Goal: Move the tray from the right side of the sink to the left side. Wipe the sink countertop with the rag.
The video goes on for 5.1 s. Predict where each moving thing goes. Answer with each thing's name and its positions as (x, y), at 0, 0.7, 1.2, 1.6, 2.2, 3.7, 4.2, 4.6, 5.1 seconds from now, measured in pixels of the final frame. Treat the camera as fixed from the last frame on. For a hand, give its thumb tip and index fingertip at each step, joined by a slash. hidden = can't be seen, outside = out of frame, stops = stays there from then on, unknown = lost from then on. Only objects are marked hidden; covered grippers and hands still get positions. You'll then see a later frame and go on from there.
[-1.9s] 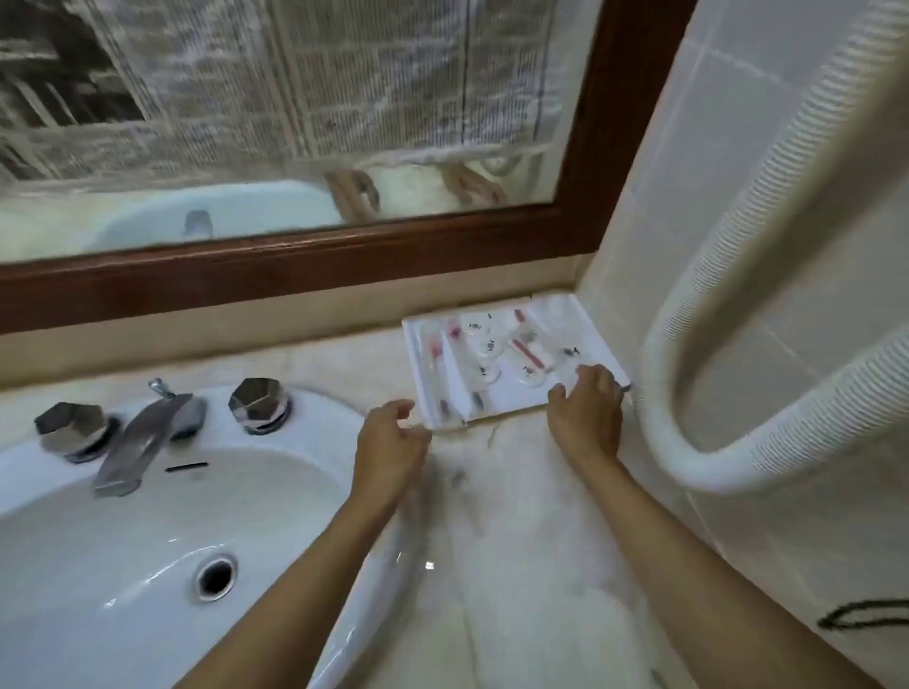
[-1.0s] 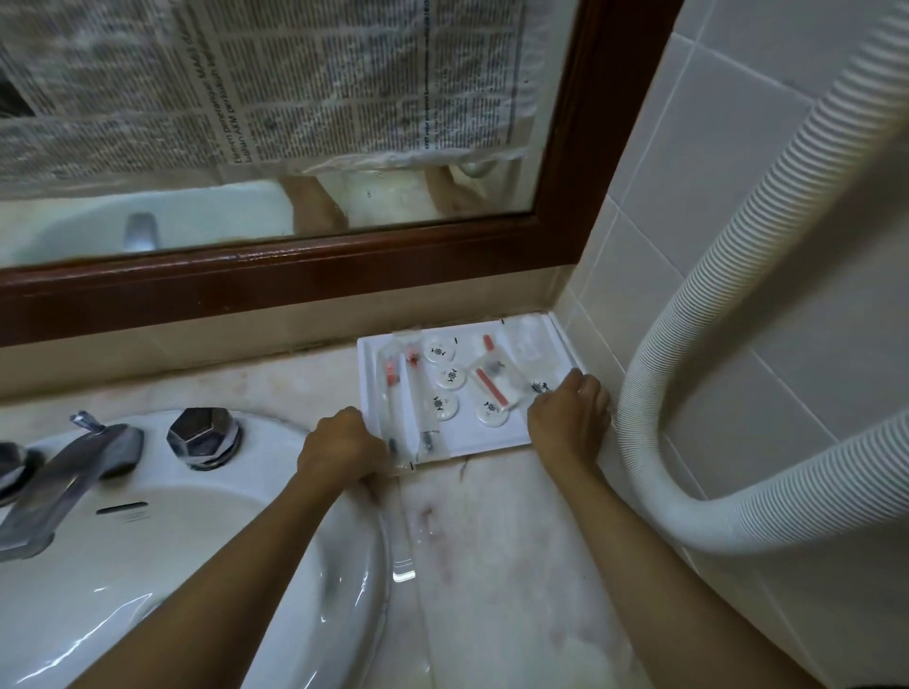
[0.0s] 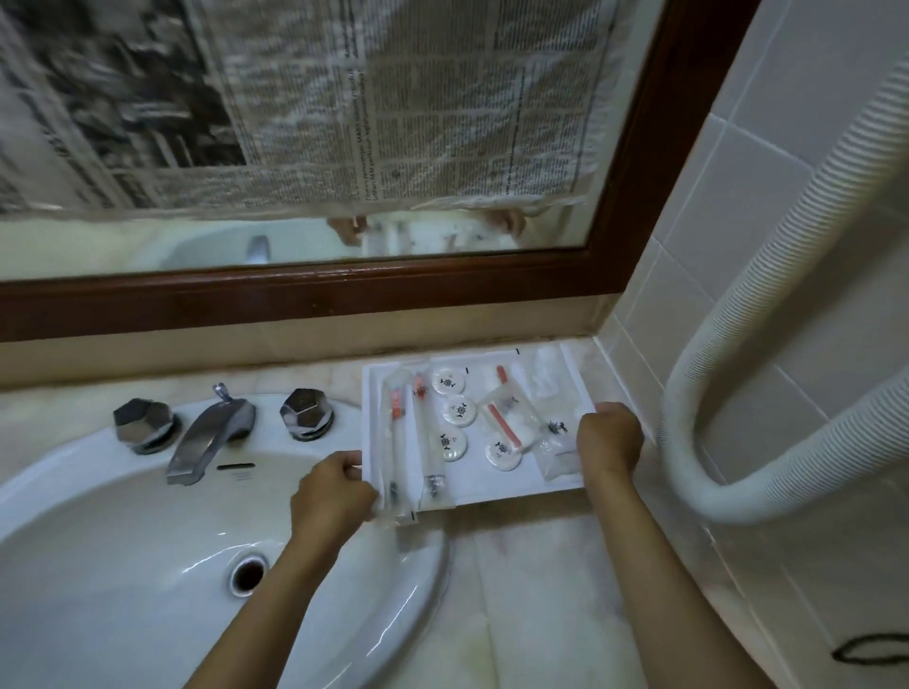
white tray of toiletries: (480, 429) outside outside outside outside outside outside stops
left hand: (366, 493)/(379, 469) outside unknown
right hand: (599, 427)/(592, 411) outside outside outside outside outside outside outside outside

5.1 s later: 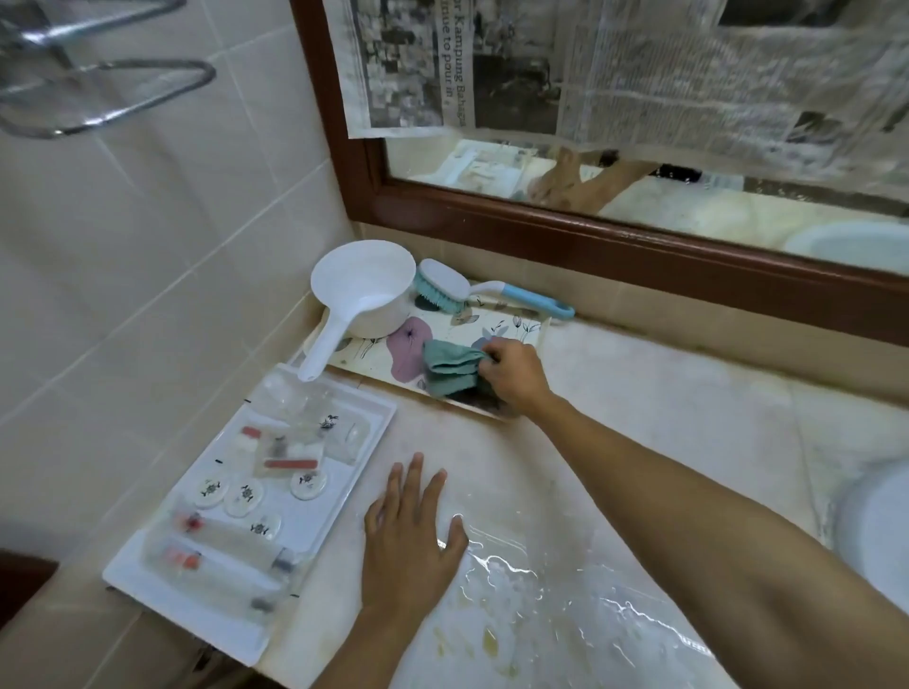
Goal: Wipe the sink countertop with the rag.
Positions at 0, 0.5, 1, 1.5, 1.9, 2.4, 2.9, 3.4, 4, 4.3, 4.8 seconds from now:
green rag: (457, 365) (713, 488) (715, 522) (711, 461) (706, 414) (901, 410) (774, 395) (746, 408) (753, 477) (757, 525) (791, 592)
left hand: (455, 525)/(441, 480) (469, 510)/(447, 473) (569, 476)/(563, 440) (568, 476)/(564, 441) (568, 476)/(564, 441) (579, 459)/(581, 431) (579, 460)/(582, 425) (577, 457)/(582, 425) (578, 452)/(581, 425) (577, 454)/(580, 426) (571, 456)/(578, 427)
right hand: (488, 360)/(482, 365) (753, 528)/(747, 525) (712, 554)/(695, 503) (684, 478)/(698, 439) (697, 423)/(699, 390) outside (770, 407)/(789, 392) (728, 419)/(749, 397) (733, 492)/(763, 465) (754, 558)/(760, 516) (793, 624)/(809, 582)

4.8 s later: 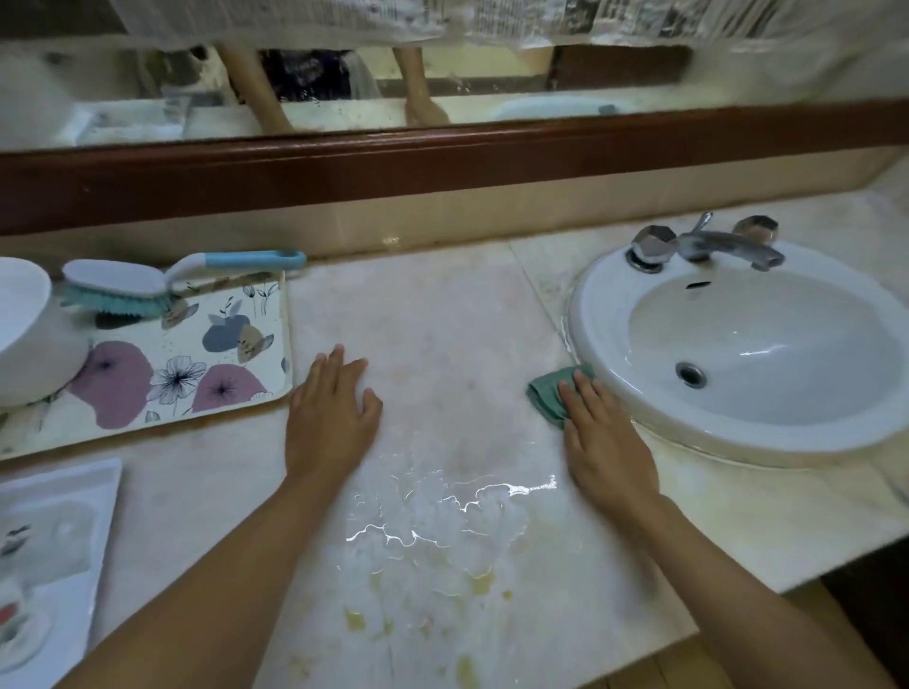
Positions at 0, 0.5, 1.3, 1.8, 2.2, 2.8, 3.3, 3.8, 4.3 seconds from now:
green rag: (562, 395) (604, 437) (401, 440) (336, 480) (247, 687) (279, 668) (510, 453) (559, 464) (568, 400)
left hand: (363, 393)/(358, 363) (363, 395)/(357, 364) (281, 631)/(280, 575) outside/(169, 671) outside/(124, 674) outside/(166, 660) (346, 602)/(318, 554) (446, 476)/(419, 438) (443, 473)/(421, 439)
right hand: (571, 417)/(569, 380) (606, 466)/(611, 424) (398, 473)/(397, 425) (353, 515)/(334, 469) outside/(245, 676) outside/(268, 653) (505, 492)/(498, 440) (561, 508)/(551, 455) (566, 432)/(563, 390)

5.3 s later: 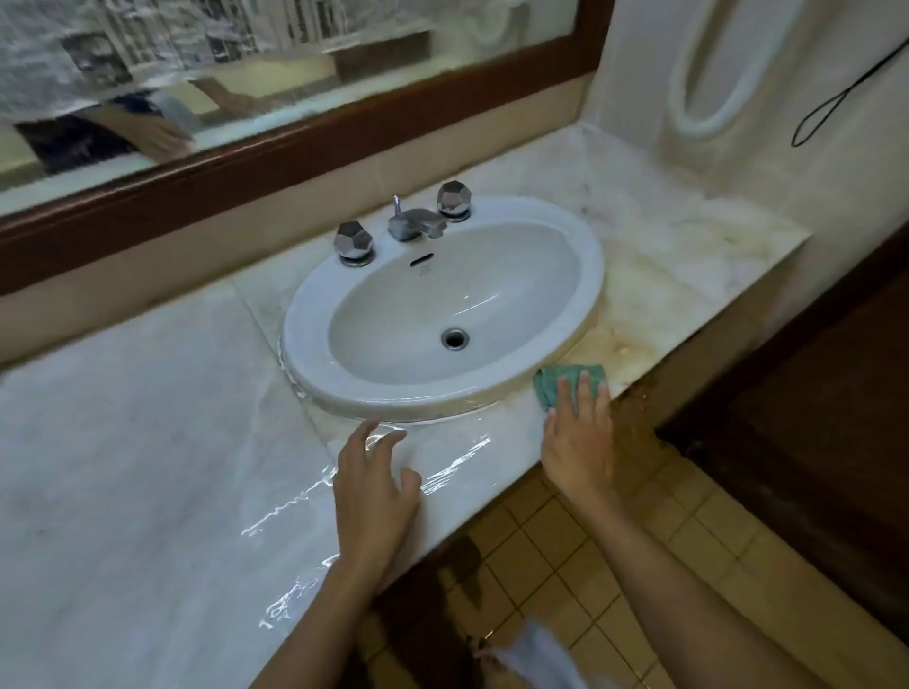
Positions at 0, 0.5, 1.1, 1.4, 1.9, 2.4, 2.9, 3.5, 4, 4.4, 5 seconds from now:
green rag: (570, 388) (591, 346) (601, 326) (641, 270) (693, 250) (696, 207) (714, 223) (633, 241) (685, 220) (637, 287) (658, 227)
left hand: (407, 472)/(405, 436) (461, 374)/(463, 390) (484, 354)/(489, 355) (595, 287)/(581, 284) (597, 252)/(574, 247) (597, 255)/(573, 249) (596, 255)/(572, 251) (594, 253)/(569, 256) (595, 253)/(568, 260) (598, 249)/(571, 260) (596, 255)/(577, 263)
right hand: (556, 408)/(569, 377) (580, 361)/(592, 335) (589, 344)/(602, 317) (633, 286)/(641, 260) (691, 276)/(696, 234) (689, 224)/(696, 199) (718, 233)/(712, 212) (633, 258)/(622, 240) (674, 231)/(676, 212) (630, 305)/(624, 285) (659, 236)/(650, 219)

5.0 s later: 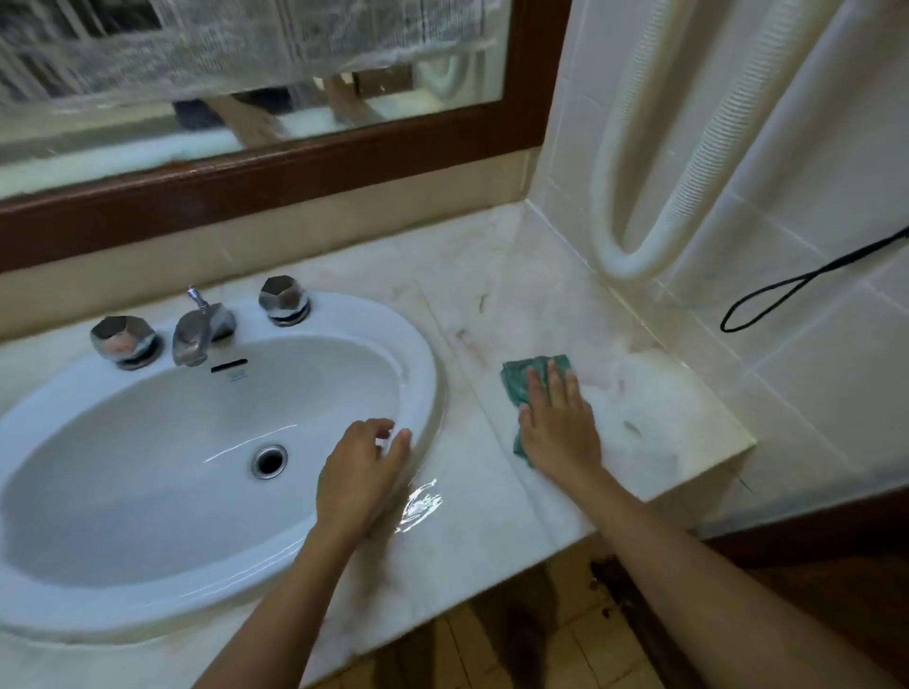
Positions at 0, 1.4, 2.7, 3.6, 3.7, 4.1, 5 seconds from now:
green rag: (537, 388) (412, 276) (536, 446) (410, 537) (375, 567) outside outside
left hand: (403, 430)/(394, 426) (412, 380)/(390, 367) (399, 403)/(395, 391) outside outside outside outside
right hand: (528, 404)/(535, 371) (414, 283)/(397, 266) (551, 474)/(527, 431) (405, 579)/(402, 516) (365, 616)/(366, 545) outside outside

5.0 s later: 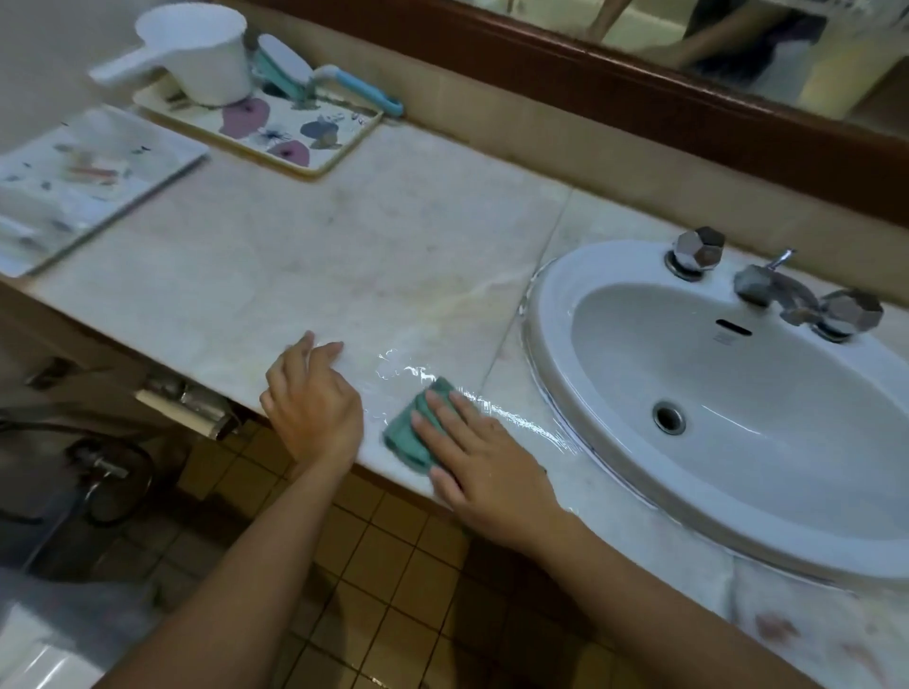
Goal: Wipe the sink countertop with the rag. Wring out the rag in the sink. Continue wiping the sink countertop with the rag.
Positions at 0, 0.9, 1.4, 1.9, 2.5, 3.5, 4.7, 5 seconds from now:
green rag: (426, 429) (415, 265) (438, 453) (734, 581) outside (811, 400) outside outside
left hand: (324, 379)/(336, 351) (324, 389)/(333, 354) (328, 378)/(340, 357) (635, 583)/(675, 513) (847, 431)/outside (799, 426)/(829, 413) outside outside
right hand: (434, 464)/(420, 410) (410, 282)/(404, 250) (442, 506)/(429, 440) (743, 547)/(722, 516) outside (812, 433)/(830, 399) outside outside

